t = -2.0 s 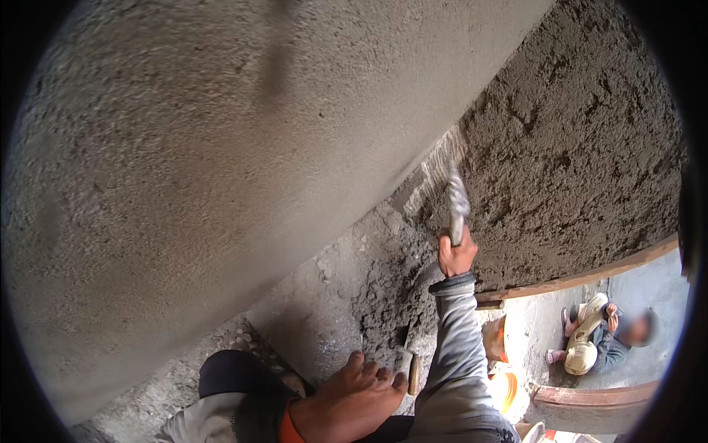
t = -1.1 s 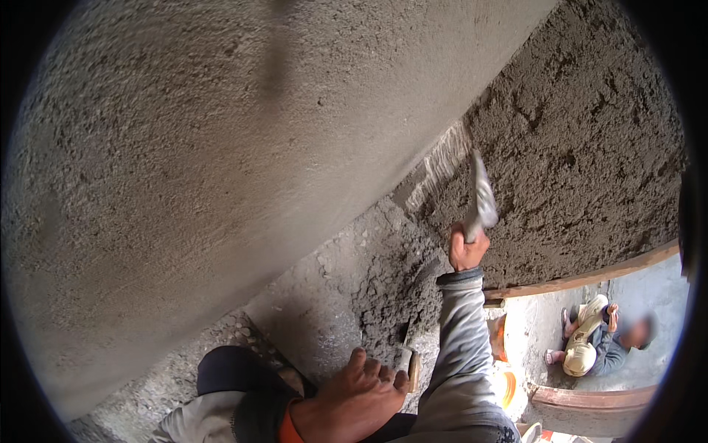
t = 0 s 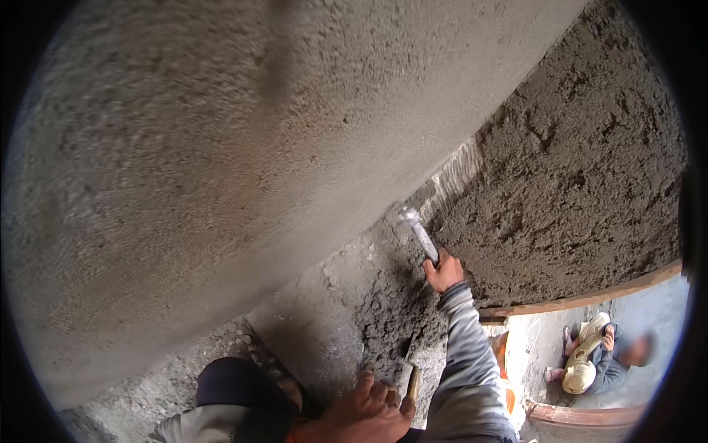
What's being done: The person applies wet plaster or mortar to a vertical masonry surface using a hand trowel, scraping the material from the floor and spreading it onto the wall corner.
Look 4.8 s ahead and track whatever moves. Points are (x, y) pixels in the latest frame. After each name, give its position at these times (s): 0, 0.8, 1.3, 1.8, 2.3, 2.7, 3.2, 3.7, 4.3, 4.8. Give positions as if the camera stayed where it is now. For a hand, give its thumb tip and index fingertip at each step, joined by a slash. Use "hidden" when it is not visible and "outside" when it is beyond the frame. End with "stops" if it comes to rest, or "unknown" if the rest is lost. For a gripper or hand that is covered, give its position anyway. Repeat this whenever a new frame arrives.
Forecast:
metal hatchet-like masonry hammer: (420, 234) (442, 210) (442, 211) (460, 219) (424, 233) (454, 217) (482, 227) (494, 243) (447, 213) (447, 220)
left hand: (398, 419)/(404, 397) (391, 411)/(401, 384) (378, 414)/(394, 385) (390, 419)/(406, 390) (385, 418)/(404, 387) (391, 413)/(399, 384) (387, 413)/(400, 384) (395, 418)/(403, 385) (397, 413)/(406, 384) (389, 413)/(400, 384)
right hand: (429, 256)/(438, 254) (445, 238)/(450, 238) (443, 242)/(448, 242) (449, 244)/(452, 239) (430, 264)/(441, 260) (447, 238)/(452, 235) (459, 243)/(461, 245) (457, 235)/(460, 235) (449, 241)/(452, 240) (442, 246)/(450, 245)

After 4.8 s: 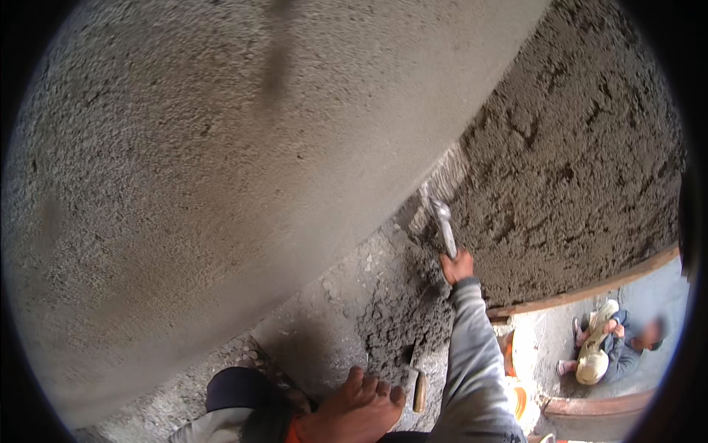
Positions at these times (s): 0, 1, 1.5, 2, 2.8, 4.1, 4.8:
metal hatchet-like masonry hammer: (445, 226) (424, 256) (342, 302) (356, 304) (440, 229) (419, 205) (424, 226)
left hand: (390, 416)/(401, 389) (382, 403)/(393, 378) (380, 404)/(395, 378) (400, 394)/(409, 367) unknown
right hand: (442, 252)/(450, 251) (419, 284)/(426, 283) (326, 324)/(327, 329) (342, 325)/(343, 331) (402, 228)/(399, 231) stops

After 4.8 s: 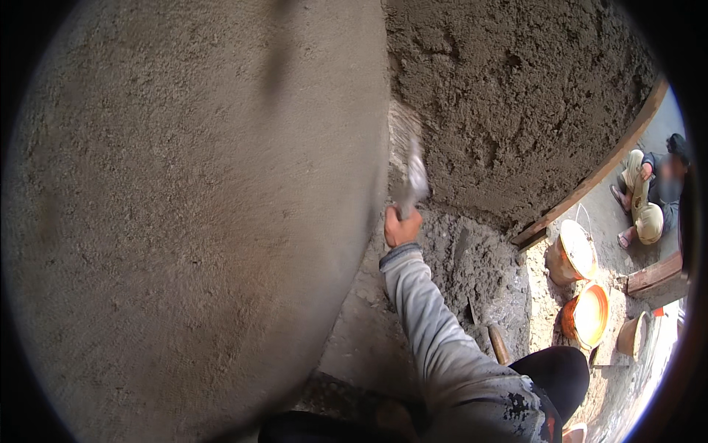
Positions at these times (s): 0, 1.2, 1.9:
metal hatchet-like masonry hammer: (413, 193) (390, 183) (395, 166)

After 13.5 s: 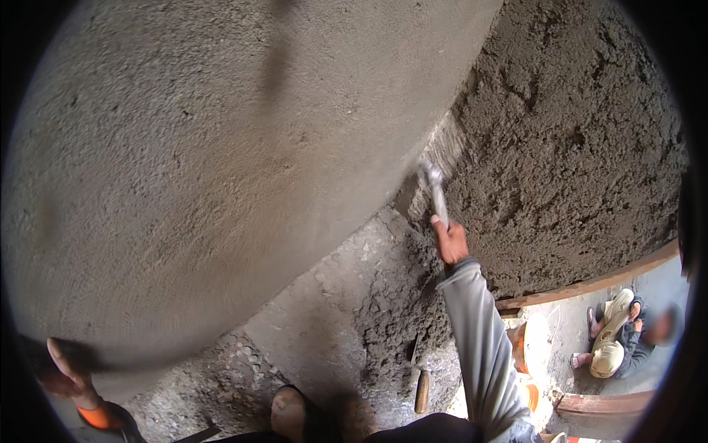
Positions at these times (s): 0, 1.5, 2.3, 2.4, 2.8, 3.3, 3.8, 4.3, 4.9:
metal hatchet-like masonry hammer: (438, 195) (466, 218) (450, 215) (481, 217) (462, 205) (481, 217) (494, 226) (525, 244) (430, 215)
left hand: (51, 345)/(43, 349) (44, 360)/(42, 347) unknown
right hand: (441, 229)/(444, 231) (450, 249)/(446, 249) (444, 239)/(447, 250) (462, 246)/(453, 248) (453, 236)/(449, 246) (456, 243)/(449, 244) (461, 249)/(452, 250) (464, 244)/(458, 242) (432, 238)/(442, 250)

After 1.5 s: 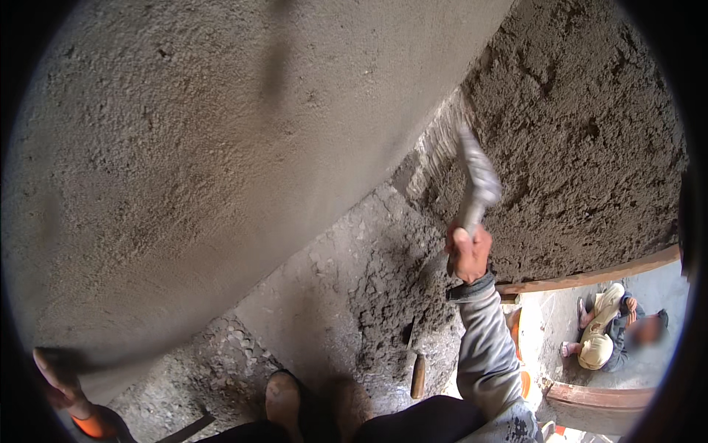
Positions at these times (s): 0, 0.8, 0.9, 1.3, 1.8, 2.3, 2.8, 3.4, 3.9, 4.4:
metal hatchet-like masonry hammer: (478, 199) (457, 195) (493, 199) (472, 185) (494, 199) (508, 211) (539, 233) (436, 192) (437, 197) (454, 195)
right hand: (460, 232)/(454, 230) (451, 220)/(452, 230) (473, 229)/(461, 230) (462, 217)/(456, 228) (467, 225)/(458, 226) (472, 232)/(461, 232) (476, 227)/(468, 224) (436, 218)/(446, 231) (437, 224)/(439, 242) (448, 225)/(442, 240)

